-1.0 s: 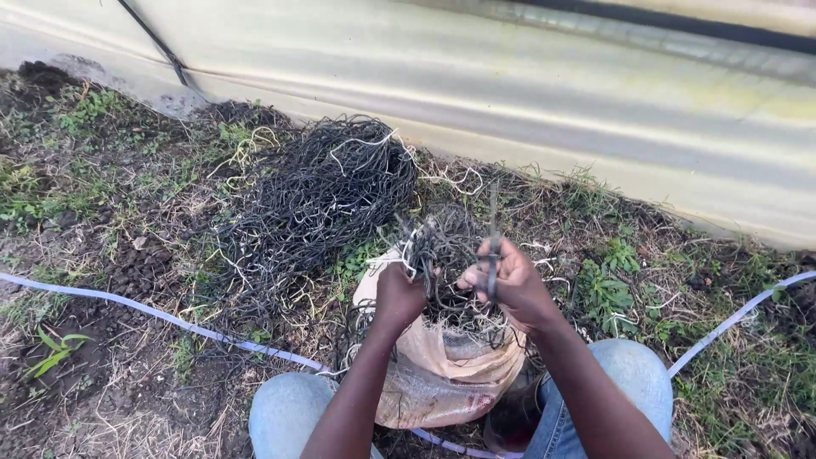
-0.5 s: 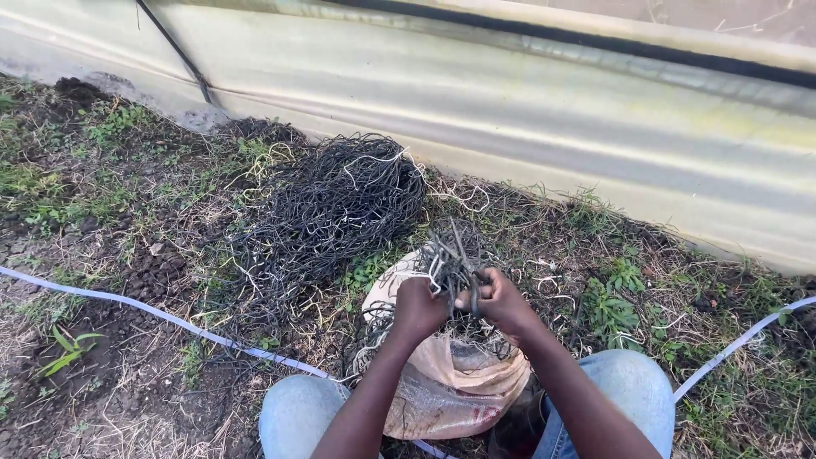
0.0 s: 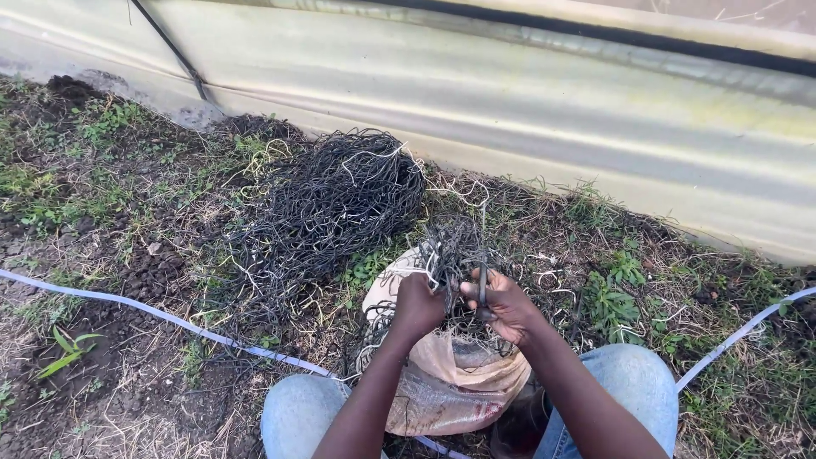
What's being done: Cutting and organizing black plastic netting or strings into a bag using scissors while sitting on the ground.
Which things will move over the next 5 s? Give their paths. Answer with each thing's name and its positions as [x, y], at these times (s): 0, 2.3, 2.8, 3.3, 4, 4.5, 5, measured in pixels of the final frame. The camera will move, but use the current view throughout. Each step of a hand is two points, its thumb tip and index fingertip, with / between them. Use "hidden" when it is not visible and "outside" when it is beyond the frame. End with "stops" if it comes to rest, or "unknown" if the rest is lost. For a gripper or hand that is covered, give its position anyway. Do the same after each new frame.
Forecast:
gray-handled scissors: [483, 265] [418, 296] [550, 266] [643, 245] [486, 257] [753, 174] [734, 187]
bundle of black and white strings: [436, 270] hidden outside [18, 312] [435, 276] [249, 265] [261, 255]
right hand: [467, 285]/[474, 274] [396, 329]/[383, 335] [600, 259]/[590, 238] [619, 237]/[628, 234] [480, 286]/[481, 257] [699, 192]/[721, 180] [737, 210]/[751, 201]

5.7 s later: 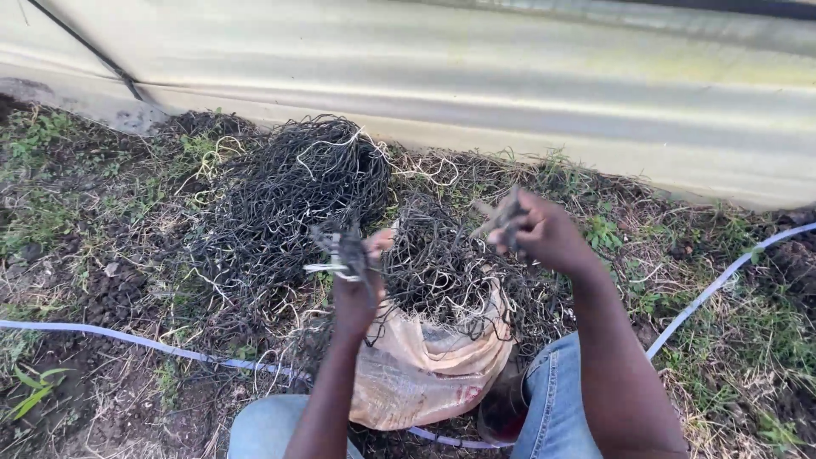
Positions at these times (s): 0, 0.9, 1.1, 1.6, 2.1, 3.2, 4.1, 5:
gray-handled scissors: [505, 219] [595, 176] [451, 239] [414, 269] hidden [430, 235] [434, 230] [645, 145]
bundle of black and white strings: [351, 261] [278, 270] [372, 270] [384, 279] [143, 306] [98, 329] [124, 316] [143, 286]
left hand: [374, 252]/[364, 226] [302, 254]/[303, 247] [399, 275]/[407, 293] [405, 283]/[409, 275] [107, 274]/[122, 270] [54, 308]/[79, 292] [101, 287]/[119, 280] [137, 258]/[119, 258]
right hand: [502, 231]/[502, 214] [577, 200]/[597, 187] [437, 270]/[445, 247] [415, 303]/[423, 268] [695, 178]/[725, 171] [449, 249]/[449, 230] [455, 239]/[452, 216] [651, 148]/[669, 147]

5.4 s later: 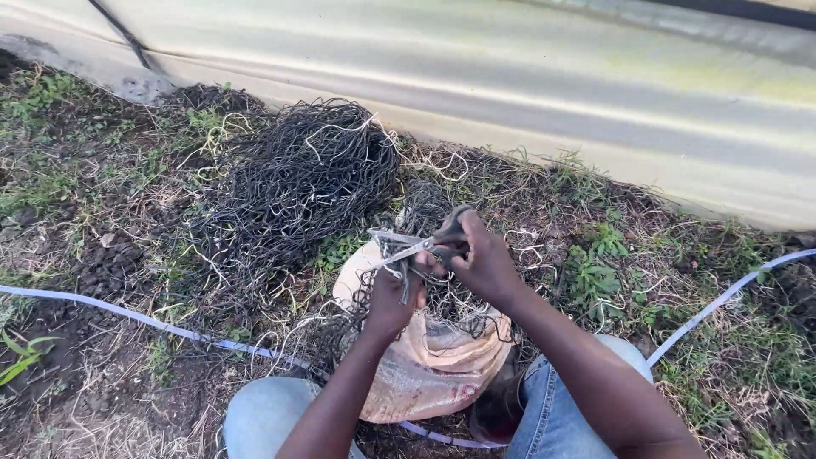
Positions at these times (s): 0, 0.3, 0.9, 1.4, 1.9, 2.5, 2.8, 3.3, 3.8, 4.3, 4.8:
gray-handled scissors: [427, 244] [507, 178] [695, 140] [589, 170] [499, 197] [469, 229] [440, 280] [425, 283] [413, 287] [430, 269] [435, 266]
bundle of black and white strings: [399, 265] [309, 253] [368, 248] [382, 240] [361, 240] [350, 243] [339, 240] [342, 246] [381, 252] [385, 258] [391, 260]
left hand: [420, 255]/[433, 264] [325, 242]/[336, 231] [380, 260]/[383, 269] [392, 257]/[392, 266] [378, 248]/[384, 251] [367, 250]/[369, 248] [356, 242]/[363, 243] [362, 248]/[364, 266] [400, 258]/[403, 261] [413, 260]/[415, 270] [420, 265]/[425, 273]
right hand: [437, 250]/[449, 227] [506, 201]/[521, 179] [663, 147]/[691, 147] [747, 22]/[789, 1] [494, 214]/[515, 199] [457, 257]/[477, 233] [416, 325]/[425, 330] [410, 321]/[425, 338] [412, 331]/[421, 353] [460, 290]/[439, 334] [477, 273]/[445, 337]

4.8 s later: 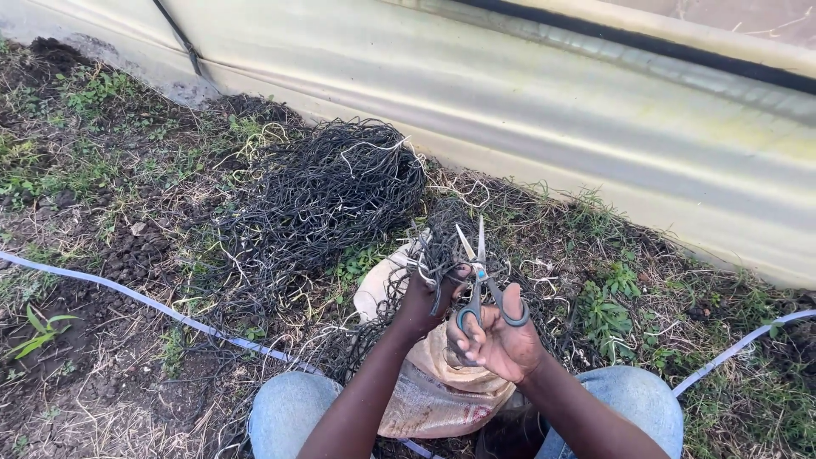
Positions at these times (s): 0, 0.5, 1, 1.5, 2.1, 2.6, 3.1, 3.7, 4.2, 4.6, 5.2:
gray-handled scissors: [479, 273] [529, 269] [538, 255] [550, 249] [767, 247] [617, 223] [520, 235] [446, 270] [524, 252] [598, 227] [472, 265]
bundle of black and white strings: [435, 265] [439, 274] [419, 269] [449, 281] [175, 299] hidden hidden [358, 277] [342, 277] [386, 285] [416, 288]
left hand: [463, 272]/[466, 280] [472, 281]/[462, 316] [439, 277]/[424, 287] [469, 297]/[475, 301] [108, 305]/[116, 294] unknown
right hand: [519, 283]/[486, 341] [480, 287]/[504, 269] [498, 284]/[514, 265] [503, 262]/[507, 255] [711, 242]/[725, 245] [570, 232]/[565, 221] [490, 252]/[500, 238] [448, 288]/[451, 272] [505, 266]/[511, 244] [559, 240]/[571, 227] [456, 297]/[470, 279]

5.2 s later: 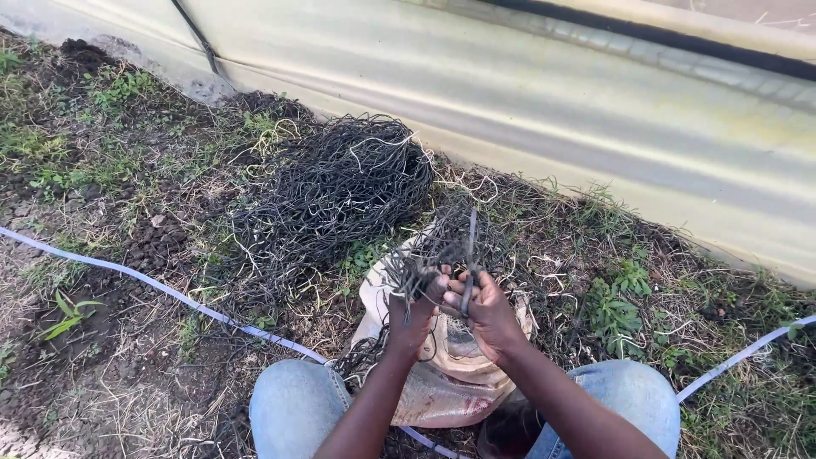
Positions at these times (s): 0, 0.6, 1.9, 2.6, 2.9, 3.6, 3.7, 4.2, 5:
gray-handled scissors: [471, 261] [513, 246] [515, 268] [611, 248] [650, 269] [557, 261] [551, 262] [492, 276] [558, 251]
bundle of black and white strings: [413, 283] [434, 280] [499, 201] [563, 218] [548, 217] [478, 258] [454, 259] [206, 357] [113, 305]
left hand: [440, 282]/[438, 279] [458, 293]/[448, 290] [531, 206]/[482, 199] [591, 221]/[587, 228] [575, 221]/[576, 224] [504, 246]/[508, 259] [468, 237]/[476, 249] [115, 321]/[67, 328] [104, 278]/[130, 261]
right hand: [453, 293]/[468, 275] [485, 268]/[505, 250] [507, 277]/[480, 302] [610, 254]/[562, 269] [621, 248]/[614, 252] [538, 257]/[522, 260] [535, 264]/[511, 266] [511, 292]/[507, 272] [543, 273]/[555, 257]

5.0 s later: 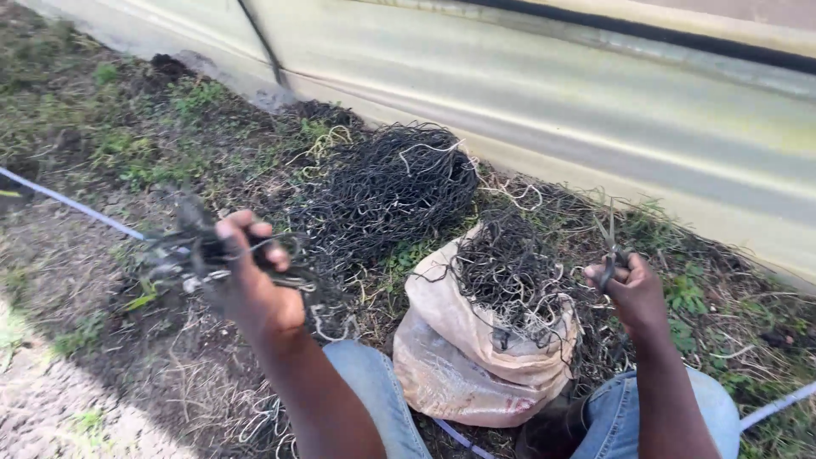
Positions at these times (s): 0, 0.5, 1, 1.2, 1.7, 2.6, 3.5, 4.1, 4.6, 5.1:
gray-handled scissors: [612, 252] [555, 270] [480, 294] [490, 297] [548, 271] [692, 269] [587, 274] [577, 272] [565, 269] [528, 288]
bundle of black and white strings: [223, 258] [286, 221] [391, 246] [381, 246] [482, 269] [407, 247] [499, 320] [468, 283] [420, 256] [405, 250]
left hand: [221, 232]/[236, 223] [305, 213]/[307, 205] [393, 226]/[411, 250] [391, 225]/[409, 250] [506, 285]/[499, 278] [423, 250]/[424, 246] [523, 311]/[519, 318] [483, 264]/[489, 258] [432, 235]/[443, 236] [406, 228]/[424, 234]
right hand: [595, 274]/[607, 260] [537, 292]/[551, 272] [485, 313]/[493, 293] [500, 318]/[500, 292] [524, 296]/[533, 276] [656, 271]/[666, 265] [554, 281]/[566, 272] [544, 285]/[551, 276] [541, 286]/[555, 281] [518, 308]/[530, 298]

